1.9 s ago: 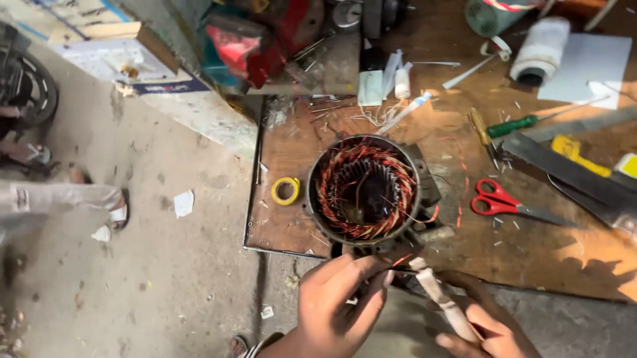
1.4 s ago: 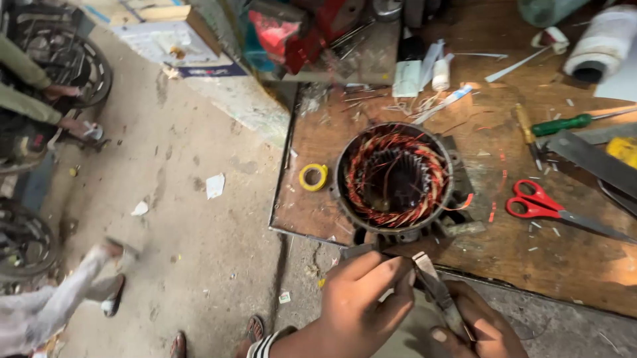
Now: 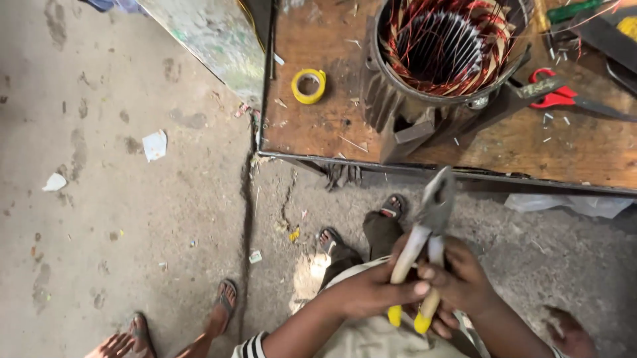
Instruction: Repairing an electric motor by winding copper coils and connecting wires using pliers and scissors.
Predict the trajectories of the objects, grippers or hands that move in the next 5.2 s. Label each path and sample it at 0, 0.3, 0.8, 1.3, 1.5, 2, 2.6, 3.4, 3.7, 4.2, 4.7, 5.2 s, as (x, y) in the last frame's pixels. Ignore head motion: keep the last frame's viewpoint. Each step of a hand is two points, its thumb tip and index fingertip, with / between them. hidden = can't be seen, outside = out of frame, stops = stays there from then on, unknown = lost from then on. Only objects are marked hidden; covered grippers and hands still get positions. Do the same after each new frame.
pliers with yellow-tipped handles: (426, 234) (427, 225) (406, 211) (435, 215) (436, 216) (424, 213) (422, 217) (422, 243) (401, 252) (411, 285) (385, 261) (305, 218)
flat rusty metal blade: (470, 333) hidden hidden hidden hidden hidden hidden hidden hidden (481, 145) (458, 121) hidden
copper lead wire: hidden hidden hidden (446, 127) (468, 137) (459, 147) (455, 150) (453, 132) (458, 155) (466, 167) (451, 153) (406, 110)
left hand: (424, 289)/(442, 297) (417, 288)/(427, 267) (405, 296)/(428, 263) (425, 317)/(449, 277) (425, 317)/(451, 277) (452, 296)/(444, 257) (436, 302)/(434, 256) (405, 297)/(378, 249) (357, 299)/(354, 253) (373, 324)/(370, 273) (331, 280)/(341, 251) (241, 224)/(274, 199)
right hand: (423, 269)/(408, 251) (458, 224)/(462, 206) (430, 136)/(415, 124) (445, 141)/(406, 132) (450, 150)/(415, 133) (435, 155)/(417, 149) (437, 151)/(423, 145) (541, 145)/(508, 122) (478, 105)/(456, 93) (494, 144)/(464, 136) (477, 117)/(456, 102) (460, 177)/(443, 161)

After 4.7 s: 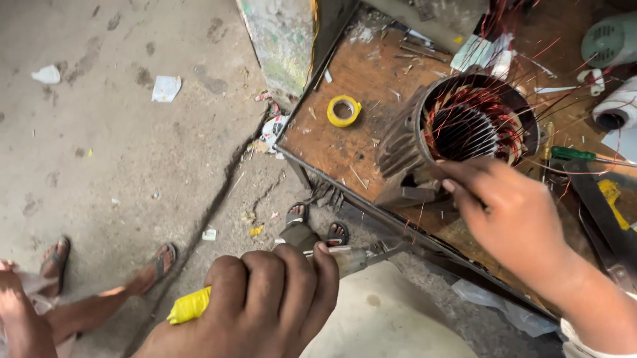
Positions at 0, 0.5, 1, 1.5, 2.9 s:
pliers with yellow-tipped handles: (333, 263) (282, 197) (270, 143) (325, 118) (496, 243)
copper lead wire: (424, 204) (408, 152) (374, 99) hidden hidden
left hand: (280, 258)/(303, 237) (221, 174)/(264, 167) (219, 112)/(255, 120) (268, 170)/(314, 154) (419, 306)/(448, 282)
right hand: (453, 187)/(445, 167) (419, 226)/(412, 208) (382, 210)/(389, 174) (461, 156)/(461, 148) (510, 176)/(510, 161)

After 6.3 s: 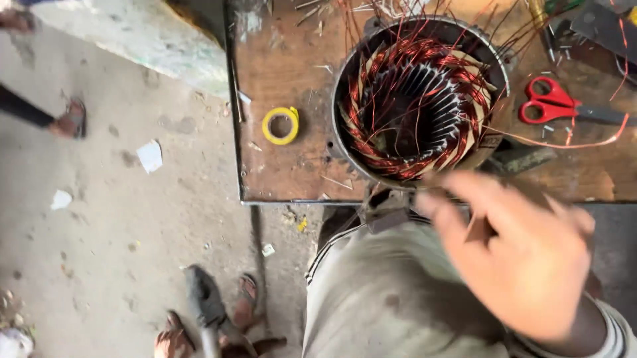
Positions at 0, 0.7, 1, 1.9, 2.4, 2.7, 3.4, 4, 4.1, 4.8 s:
pliers with yellow-tipped handles: hidden (351, 295) (335, 301) (326, 310) (329, 324) (355, 335) (391, 350) (373, 336) (375, 338) (345, 331)
flat rusty metal blade: hidden hidden hidden (413, 263) (375, 242) (391, 217) (475, 274) (371, 213) (370, 214) (357, 284)
copper lead wire: hidden hidden hidden (332, 229) (341, 216) stops
copper lead wire: hidden hidden hidden hidden hidden hidden (395, 230) (386, 238) (388, 239) (380, 225)
right hand: (450, 221)/(461, 190) (397, 228)/(381, 214) (376, 247)/(359, 231) (372, 234)/(347, 236) (386, 252)/(350, 247) (438, 229)/(437, 201) (515, 259)/(478, 244) (386, 230)/(380, 218) (386, 229)/(379, 217) (408, 294)/(396, 276)

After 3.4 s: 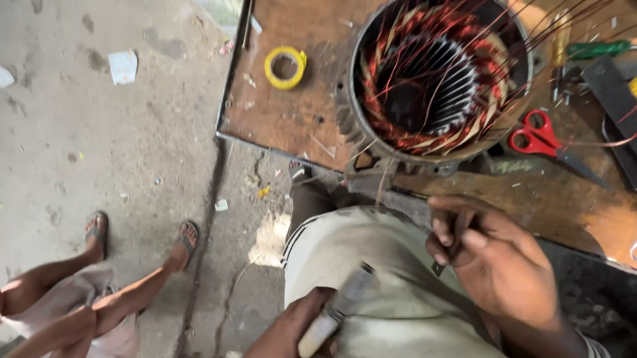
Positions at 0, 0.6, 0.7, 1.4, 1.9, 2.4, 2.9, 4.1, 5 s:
pliers with yellow-tipped handles: (333, 313) (321, 295) (322, 297) (292, 286) (234, 272) (263, 285) (265, 295) (272, 281) (275, 297)
flat rusty metal blade: (448, 249) (378, 147) (375, 150) (324, 236) (396, 177) (401, 151) (404, 131) hidden (399, 247)
copper lead wire: (381, 189) (372, 194) (373, 195) (364, 186) (342, 197) (351, 179) (357, 185) (369, 187) (366, 186)
left hand: (331, 340)/(337, 305) outside/(306, 312) outside/(296, 301) (259, 343)/(270, 289) (179, 281)/(170, 266) (170, 313)/(167, 313) (167, 291)/(165, 294) (230, 332)/(268, 319) (237, 356)/(264, 312)
right hand: (494, 240)/(459, 222) (387, 169)/(386, 153) (387, 169)/(385, 154) (374, 256)/(368, 235) (412, 198)/(411, 184) (380, 225)/(389, 217) (395, 221)/(411, 206) (273, 285)/(272, 268) (386, 265)/(373, 230)

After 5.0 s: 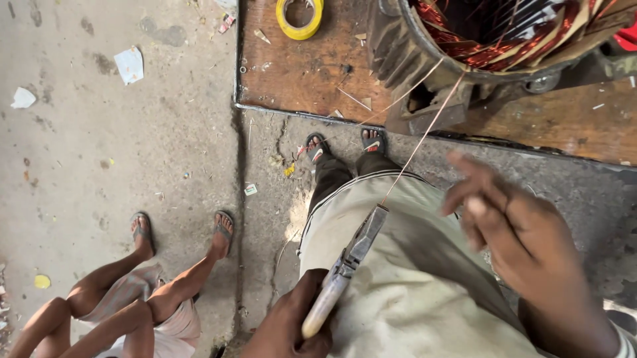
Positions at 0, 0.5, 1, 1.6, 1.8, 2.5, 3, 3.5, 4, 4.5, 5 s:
pliers with yellow-tipped handles: (343, 271) (343, 268) (334, 266) (266, 233) (307, 224) (345, 203) (344, 201) (342, 197) (346, 197) (341, 196) (327, 247)
flat rusty metal blade: (488, 189) (508, 88) (506, 146) (504, 203) (527, 163) (465, 138) (472, 145) (461, 148) (477, 138) (486, 134) (512, 142)
copper lead wire: (426, 134) (431, 129) (425, 114) (465, 99) (485, 90) (444, 72) (442, 67) (439, 60) (445, 68) (441, 62) (422, 90)
left hand: (318, 334)/(335, 287) (321, 347)/(350, 308) (302, 338)/(342, 316) (279, 283)/(278, 251) (295, 277)/(307, 251) (329, 275)/(341, 239) (355, 265)/(318, 222) (342, 232)/(338, 218) (353, 236)/(349, 229) (351, 229)/(348, 223) (290, 306)/(314, 302)
right hand: (475, 212)/(452, 176) (514, 115)/(521, 96) (416, 199)/(410, 171) (453, 189)/(438, 165) (454, 168)/(437, 139) (396, 146)/(384, 137) (406, 153)/(396, 151) (406, 147)/(406, 150) (406, 145)/(401, 150) (411, 147)/(399, 150) (490, 162)/(497, 140)

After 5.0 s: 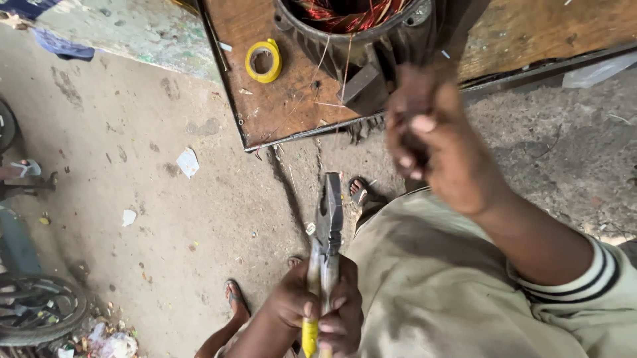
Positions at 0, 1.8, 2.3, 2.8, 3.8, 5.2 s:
pliers with yellow-tipped handles: (325, 249) (340, 249) (345, 253) (338, 250) (349, 242) (375, 200)
flat rusty metal blade: (416, 99) hidden (369, 42) (405, 32) (490, 9) (403, 45)
copper lead wire: (342, 94) (334, 100) (355, 30) (376, 28) (416, 25) (381, 76)
left hand: (307, 306)/(332, 299) (331, 311)/(340, 306) (345, 282)/(333, 265) (348, 268)/(329, 265) (355, 261)/(334, 250) (382, 247)/(393, 218)
right hand: (408, 123)/(407, 103) (389, 155)/(383, 142) (413, 60)/(408, 39) (351, 53)/(357, 23) (479, 25)/(417, 41) (381, 95)/(385, 109)

